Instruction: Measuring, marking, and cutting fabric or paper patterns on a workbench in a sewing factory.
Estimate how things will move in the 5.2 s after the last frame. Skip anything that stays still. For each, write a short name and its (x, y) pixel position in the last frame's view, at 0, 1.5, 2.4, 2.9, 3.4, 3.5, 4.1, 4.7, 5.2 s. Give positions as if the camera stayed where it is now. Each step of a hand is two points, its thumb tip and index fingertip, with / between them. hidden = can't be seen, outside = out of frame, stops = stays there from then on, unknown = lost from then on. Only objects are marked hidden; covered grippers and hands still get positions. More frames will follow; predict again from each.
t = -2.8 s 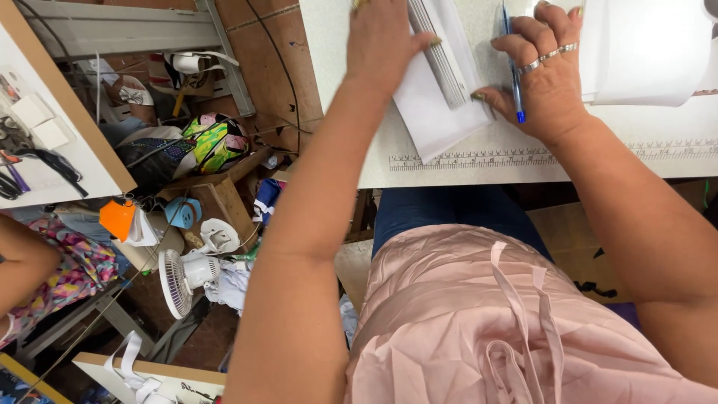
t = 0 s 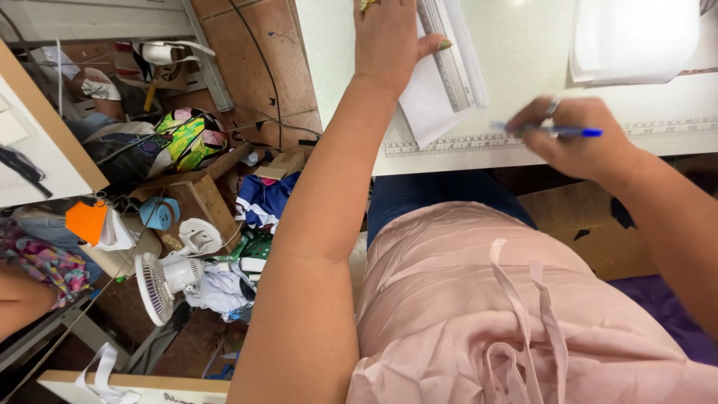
white folded fabric strip: hidden outside outside outside outside outside outside (393, 24) (414, 69)
large black scissors: hidden outside outside outside hidden hidden hidden hidden (589, 92)
blue ballpoint pen: (550, 130) outside outside hidden hidden hidden hidden hidden hidden
stack of white fabric pieces: (634, 39) (634, 39) (634, 39) (634, 39) (634, 39) (634, 39) (634, 39) outside (528, 122)
right hand: (523, 129)/(510, 126) outside outside outside outside outside/(696, 54) outside outside (570, 75)/(630, 67)

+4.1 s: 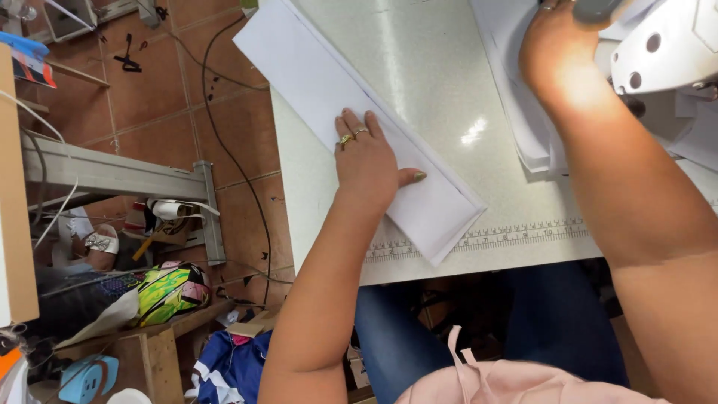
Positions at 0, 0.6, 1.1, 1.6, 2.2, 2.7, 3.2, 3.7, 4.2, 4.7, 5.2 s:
white folded fabric strip: (353, 118) (356, 141) (379, 178) (403, 198) (403, 205) (403, 206) (404, 207) (409, 216) (416, 222) (420, 222) (424, 224)
large black scissors: hidden hidden (536, 153) (595, 321) (535, 307) (528, 305) (528, 310) (508, 298) (496, 294) (495, 296) (487, 285)
stack of white fabric pieces: (518, 90) (481, 100) (490, 193) stops
left hand: (424, 176)/(363, 112) (426, 192)/(364, 130) (419, 205)/(358, 146) (416, 200)/(364, 160) (428, 218)/(364, 163) (433, 222)/(365, 164) (433, 224)/(368, 165) (442, 233)/(373, 175) (456, 246)/(386, 183) (459, 252)/(389, 186) (469, 258)/(397, 193)
right hand: (551, 49)/(556, 22) (527, 41)/(524, 35) (518, 160)/(569, 146) outside/(620, 324) (583, 374)/(555, 305) (573, 371)/(550, 304) (573, 371)/(553, 320) (548, 358)/(542, 304) (530, 349)/(527, 299) (529, 351)/(522, 311) (516, 336)/(518, 294)

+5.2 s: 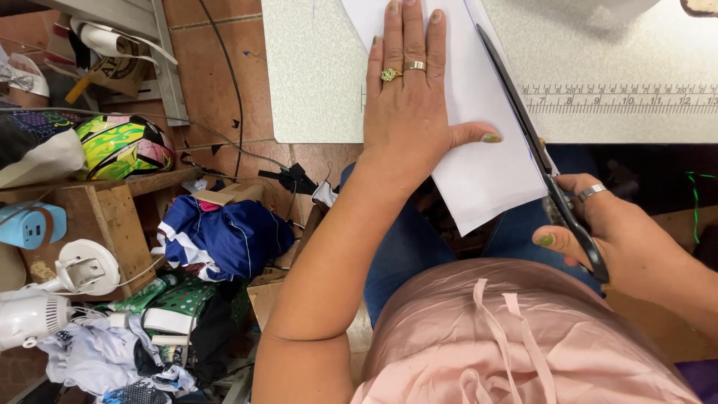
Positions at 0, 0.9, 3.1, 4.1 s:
white folded fabric strip: (460, 79) hidden (468, 139) (476, 153)
large black scissors: (544, 163) (538, 151) (530, 144) (520, 130)
right hand: (538, 232)/(546, 188) (535, 214)/(544, 178) (524, 204)/(524, 154) (518, 193)/(526, 150)

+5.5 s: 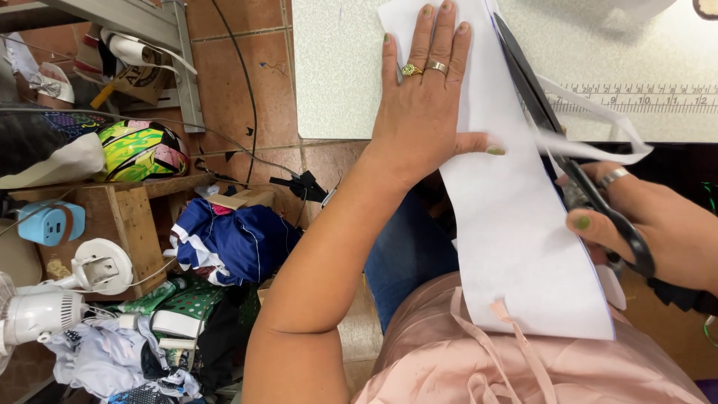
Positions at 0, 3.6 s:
white folded fabric strip: (499, 174) (178, 304)
thin white fabric offcut: (611, 140) (527, 247)
left hand: (502, 151)/(463, 26) (61, 317)/(42, 319)
right hand: (564, 211)/(566, 193) (497, 169)/(461, 141)

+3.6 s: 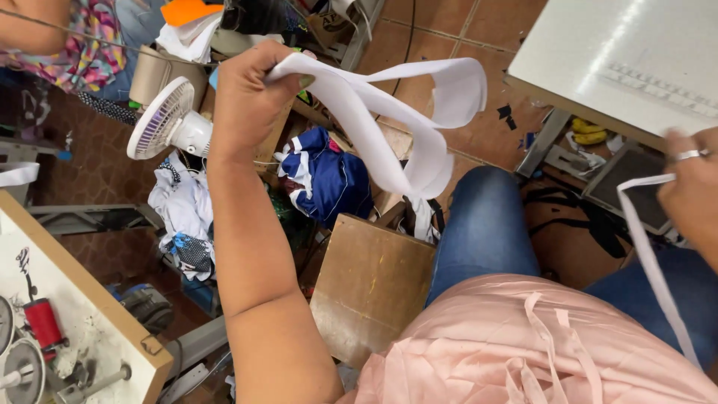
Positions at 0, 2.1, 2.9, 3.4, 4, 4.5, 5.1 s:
white folded fabric strip: (376, 118) outside outside (611, 149) (600, 186) (647, 175) (549, 183)
left hand: (312, 77)/(312, 64) (613, 184)/(624, 181) (534, 181)/(530, 179) (570, 135)/(561, 71) (580, 99)/(597, 87) (653, 120)/(665, 99) (586, 126)/(587, 121)

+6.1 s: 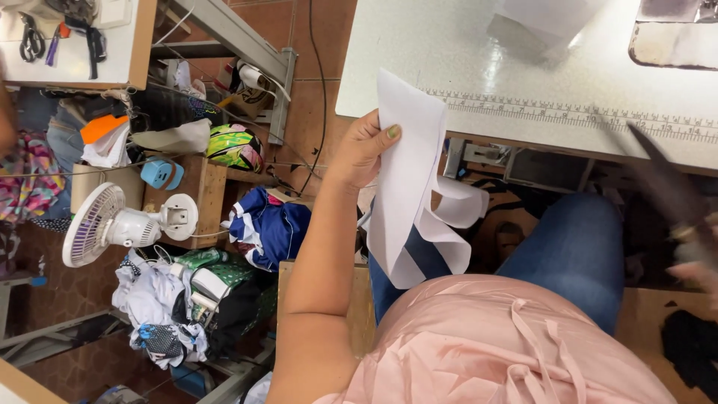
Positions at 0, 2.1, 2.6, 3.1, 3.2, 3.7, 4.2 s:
white folded fabric strip: (409, 180) (458, 181) (450, 209) (449, 186) (450, 190) (463, 189) (470, 187)
left hand: (402, 125)/(407, 119) (435, 173)/(446, 164) (407, 170)/(417, 160) (422, 159)/(431, 152) (431, 164)/(443, 154) (443, 162)/(456, 152) (457, 157)/(468, 146)

